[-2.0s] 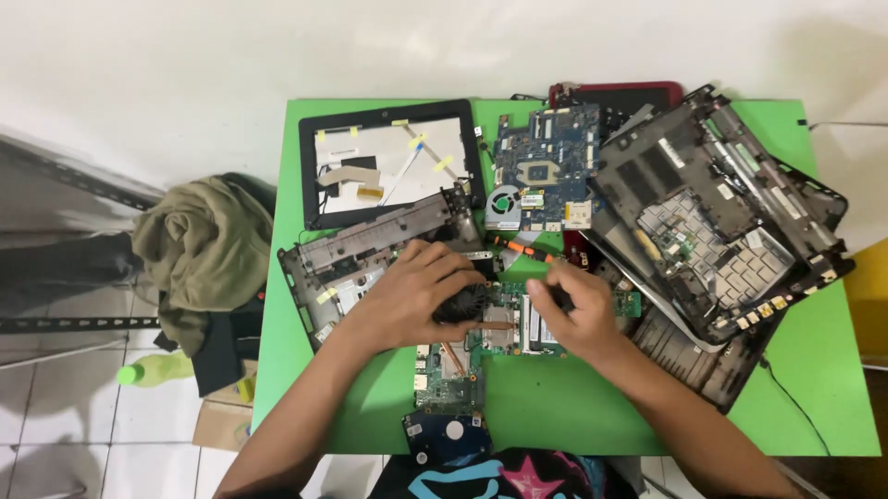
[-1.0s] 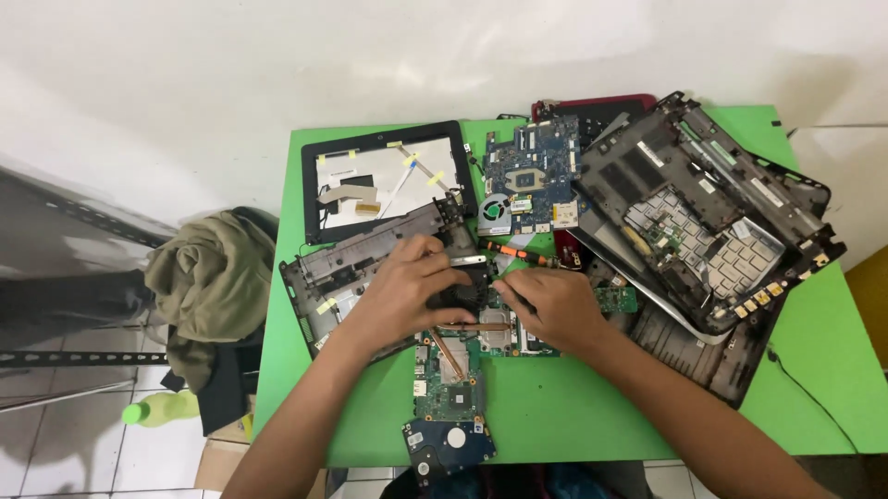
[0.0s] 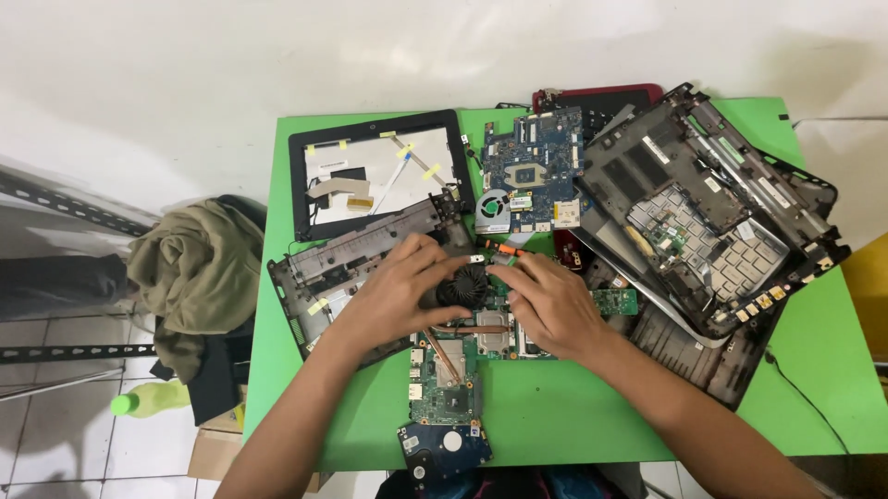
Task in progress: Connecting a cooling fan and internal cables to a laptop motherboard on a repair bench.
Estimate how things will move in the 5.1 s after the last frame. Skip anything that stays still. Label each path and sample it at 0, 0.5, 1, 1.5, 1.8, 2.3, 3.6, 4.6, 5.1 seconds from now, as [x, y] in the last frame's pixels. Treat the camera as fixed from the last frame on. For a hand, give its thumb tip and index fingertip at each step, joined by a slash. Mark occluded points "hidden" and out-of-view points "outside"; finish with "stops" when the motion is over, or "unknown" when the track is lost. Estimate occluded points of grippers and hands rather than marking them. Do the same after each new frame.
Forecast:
black laptop cooling fan: [465, 286] [461, 287] [452, 286] [453, 286] [448, 289] [447, 286] [440, 281] [448, 287] [448, 287]
black cleaning pad: [517, 294] [514, 282] [478, 305] [480, 307] [463, 306] [483, 293] [464, 301] [475, 293] [474, 308]
left hand: [467, 310]/[463, 270] [465, 315]/[446, 283] [466, 313]/[446, 280] [464, 312]/[448, 279] [459, 311]/[448, 279] [462, 311]/[446, 275] [459, 311]/[465, 233] [466, 310]/[466, 264] [462, 309]/[458, 277]
right hand: [514, 287]/[492, 272] [502, 276]/[490, 259] [506, 295]/[469, 295] [511, 301]/[472, 296] [490, 303]/[453, 290] [498, 304]/[469, 285] [475, 303]/[447, 296] [485, 299]/[461, 289] [481, 312]/[473, 297]

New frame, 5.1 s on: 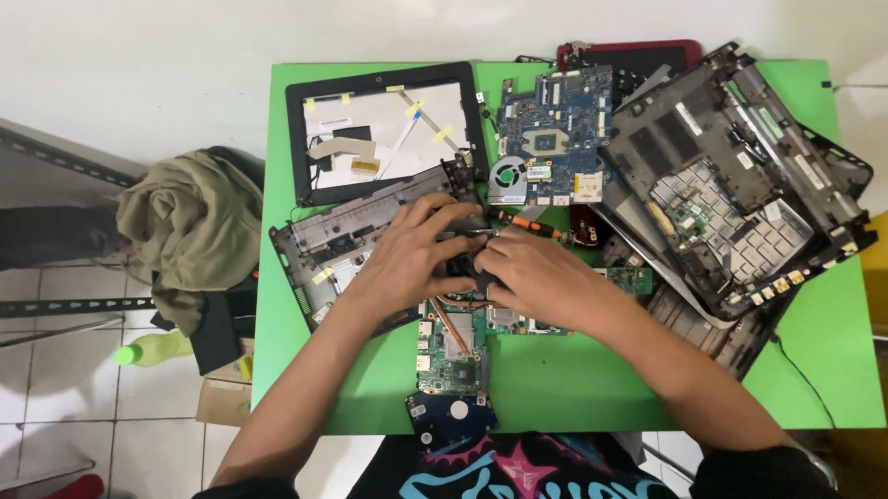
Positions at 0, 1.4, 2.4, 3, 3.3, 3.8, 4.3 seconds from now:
black laptop cooling fan: [461, 261] [464, 258] [472, 258] [472, 254] [474, 254] [516, 269] [507, 255]
black cleaning pad: [486, 281] [486, 274] [526, 240] [538, 237] [545, 231] [572, 287] [569, 278]
left hand: [474, 284]/[472, 251] [478, 283]/[472, 251] [483, 284]/[466, 249] [480, 282]/[472, 234] [475, 278]/[474, 229] [510, 284]/[507, 281] [513, 263]/[510, 239]
right hand: [492, 286]/[485, 270] [502, 283]/[491, 267] [523, 245]/[501, 221] [530, 258]/[519, 231] [533, 244]/[524, 219] [532, 290]/[533, 261] [529, 267]/[532, 253]

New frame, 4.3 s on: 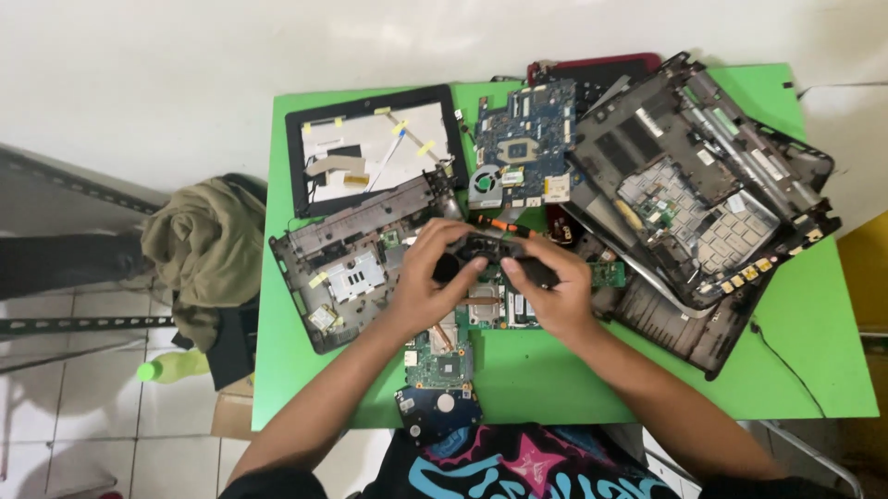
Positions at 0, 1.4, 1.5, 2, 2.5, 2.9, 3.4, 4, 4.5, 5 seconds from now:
black cleaning pad: [538, 272] [521, 273] [522, 271] [534, 266] [547, 256] [545, 259] [522, 273] [541, 245] [532, 270] [553, 263]
left hand: [484, 259]/[480, 237] [469, 248]/[472, 233] stops
right hand: [501, 263]/[504, 250] [502, 253]/[495, 248] [498, 251]/[493, 246] [502, 253]/[511, 247] [510, 248]/[521, 244] [513, 244]/[515, 236] [505, 262]/[505, 253] [545, 225]/[522, 226] [510, 256]/[502, 247] [516, 253]/[530, 253]

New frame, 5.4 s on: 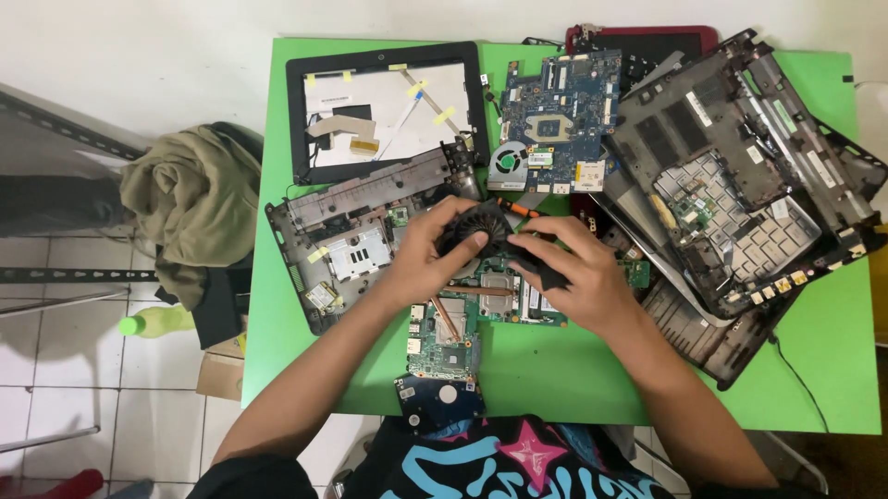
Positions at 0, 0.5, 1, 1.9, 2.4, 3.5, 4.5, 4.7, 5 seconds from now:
black laptop cooling fan: [479, 229] [484, 236] [486, 231] [486, 227] [490, 240] [487, 249] [477, 250] [477, 245] [480, 240]
black cleaning pad: [542, 266] [534, 273] [585, 257] [564, 254] [556, 259] [546, 270] [505, 266] [506, 267] [521, 255]
left hand: [485, 236]/[490, 222] [492, 246]/[497, 231] [488, 237]/[494, 221] [490, 238]/[491, 225] [499, 248]/[509, 216] [495, 248]/[500, 233] [487, 241]/[488, 234] [490, 239]/[490, 226] [498, 243]/[495, 224]
right hand: [519, 255]/[512, 238] [535, 259]/[514, 238] [559, 244]/[557, 229] [541, 242]/[546, 236] [526, 233]/[522, 230] [524, 245]/[511, 238] [491, 274]/[483, 242] [499, 262]/[485, 245] [521, 251]/[504, 219]

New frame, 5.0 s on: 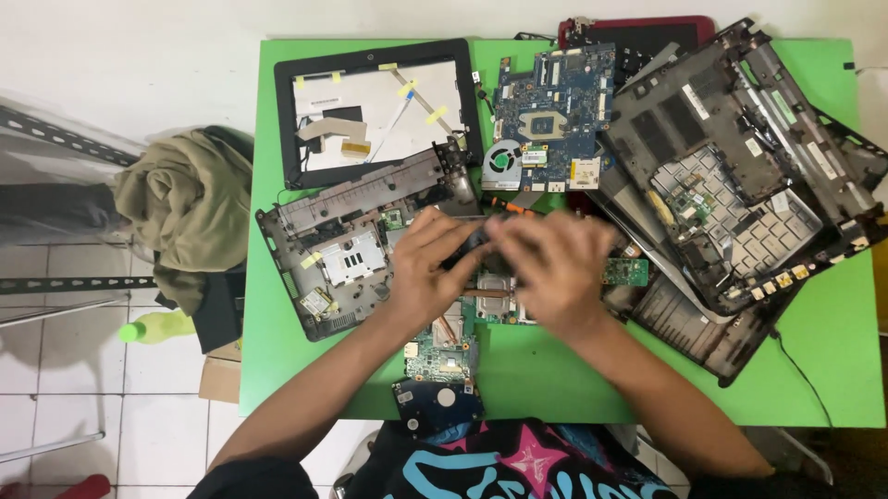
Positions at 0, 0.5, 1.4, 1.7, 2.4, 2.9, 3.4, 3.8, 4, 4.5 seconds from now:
black cleaning pad: [516, 258] [526, 263] [545, 274] [534, 277] [552, 288] [527, 257] [512, 276] [508, 263] [495, 278] [514, 262]
left hand: [493, 245]/[489, 226] [494, 250]/[489, 224] [477, 241]/[472, 220] [486, 253]/[489, 237] [485, 256]/[483, 235] [475, 233]/[483, 230] [476, 246]/[478, 222] [466, 240]/[474, 213] [467, 240]/[475, 217] [474, 248]/[480, 228]
right hand: [516, 254]/[498, 221] [498, 286]/[483, 269] [529, 257]/[508, 247] [520, 252]/[501, 241] [533, 272]/[523, 253] [510, 253]/[493, 234] [499, 275]/[478, 255] [499, 273]/[477, 237] [488, 285]/[464, 258] [511, 302]/[487, 245]

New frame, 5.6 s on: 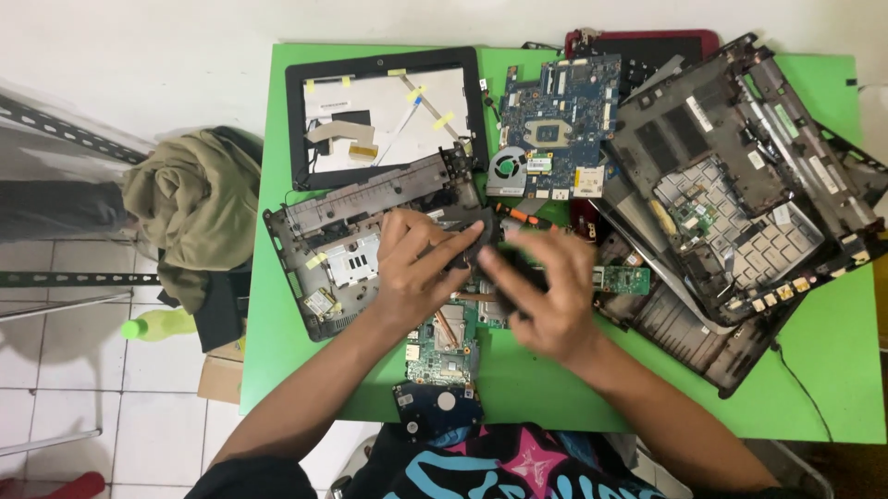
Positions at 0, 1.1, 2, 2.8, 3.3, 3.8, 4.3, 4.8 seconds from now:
black laptop cooling fan: [477, 237] [508, 231] [488, 217] [491, 222] [486, 226] [498, 222] [481, 244] [489, 241]
black cleaning pad: [520, 276] [574, 237] [507, 259] [534, 215] [521, 216] [560, 235] [550, 247] [514, 258]
left hand: [475, 247]/[480, 230] [481, 241]/[476, 213] [468, 226]/[471, 210] [473, 232]/[474, 220] [487, 250]/[487, 224] [483, 236]/[480, 221] [502, 255]/[493, 220] [486, 242]/[483, 239]
right hand: [508, 314]/[482, 259] [542, 231]/[534, 243] [487, 273]/[475, 233] [513, 232]/[501, 181] [496, 238]/[481, 198] [548, 226]/[545, 192] [519, 243]/[519, 216] [510, 257]/[497, 243]

